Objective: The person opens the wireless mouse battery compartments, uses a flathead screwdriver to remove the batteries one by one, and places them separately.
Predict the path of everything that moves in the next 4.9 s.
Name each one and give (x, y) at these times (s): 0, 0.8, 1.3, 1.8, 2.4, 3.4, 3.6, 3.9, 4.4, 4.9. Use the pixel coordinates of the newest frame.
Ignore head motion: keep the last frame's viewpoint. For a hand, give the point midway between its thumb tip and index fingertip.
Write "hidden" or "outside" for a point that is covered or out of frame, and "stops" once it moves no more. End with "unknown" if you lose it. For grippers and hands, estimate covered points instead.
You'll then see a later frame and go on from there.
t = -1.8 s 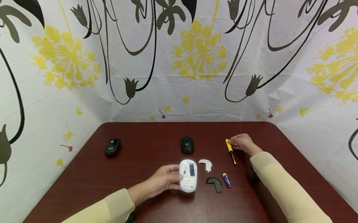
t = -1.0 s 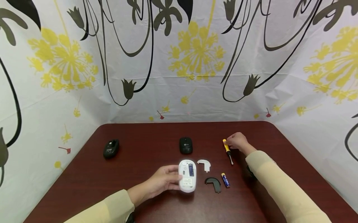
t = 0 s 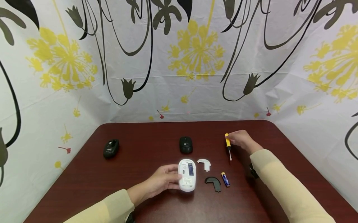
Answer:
yellow-handled flathead screwdriver: (228, 146) (221, 141) (214, 140) (206, 141) (198, 145) (193, 155) (193, 156) (195, 151) (198, 145) (198, 147)
right hand: (230, 136) (225, 129) (220, 127) (213, 128) (205, 135) (196, 155) (196, 155) (199, 146) (204, 132) (204, 136)

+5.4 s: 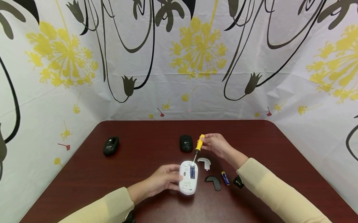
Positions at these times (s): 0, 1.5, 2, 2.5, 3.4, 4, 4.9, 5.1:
yellow-handled flathead screwdriver: (199, 148) (199, 141) (197, 143) (197, 143) (198, 149) (198, 150) (197, 153) (197, 153)
right hand: (204, 138) (207, 129) (204, 130) (203, 130) (204, 139) (204, 141) (202, 144) (202, 144)

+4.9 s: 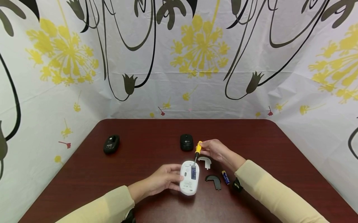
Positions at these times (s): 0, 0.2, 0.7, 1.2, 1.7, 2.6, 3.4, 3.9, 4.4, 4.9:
yellow-handled flathead screwdriver: (197, 152) (197, 152) (198, 149) (204, 141) (213, 135) (226, 145) (233, 152) (235, 152) stops
right hand: (203, 143) (203, 143) (205, 139) (211, 129) (220, 124) (228, 133) (233, 141) (236, 142) stops

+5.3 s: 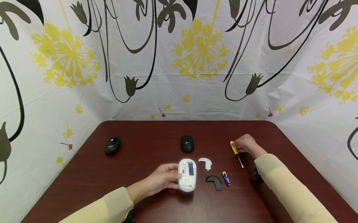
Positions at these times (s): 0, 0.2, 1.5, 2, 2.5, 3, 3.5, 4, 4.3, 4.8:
blue AA battery: (191, 169) (191, 169) (192, 169) (192, 169) (193, 170) (194, 172) (194, 172) (194, 173) (194, 166) (200, 151)
right hand: (237, 145) (238, 145) (218, 142) (203, 154) (198, 163) (196, 167) (196, 168) (197, 167) (199, 160) (205, 148)

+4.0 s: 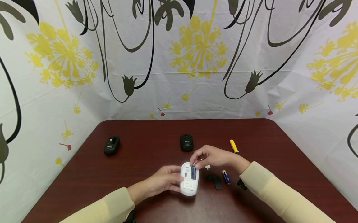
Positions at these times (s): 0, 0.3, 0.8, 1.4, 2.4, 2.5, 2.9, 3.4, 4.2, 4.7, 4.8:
blue AA battery: (194, 172) (193, 165) (199, 150) (212, 147) (215, 156) stops
left hand: (189, 176) (189, 175) (188, 177) (187, 179) (187, 180) (187, 181) (186, 181) (186, 181) (184, 182) stops
right hand: (197, 166) (198, 160) (204, 147) (214, 142) (217, 151) stops

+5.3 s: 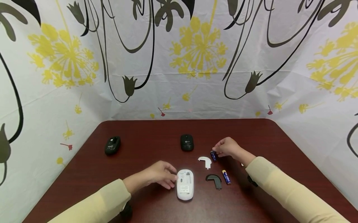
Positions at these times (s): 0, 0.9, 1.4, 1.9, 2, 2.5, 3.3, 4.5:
left hand: (181, 175) (181, 144) (184, 144) (186, 145) (186, 145) (186, 144) (187, 142) (188, 136)
right hand: (217, 149) (201, 141) (197, 144) (196, 145) (196, 145) (195, 145) (195, 143) (194, 136)

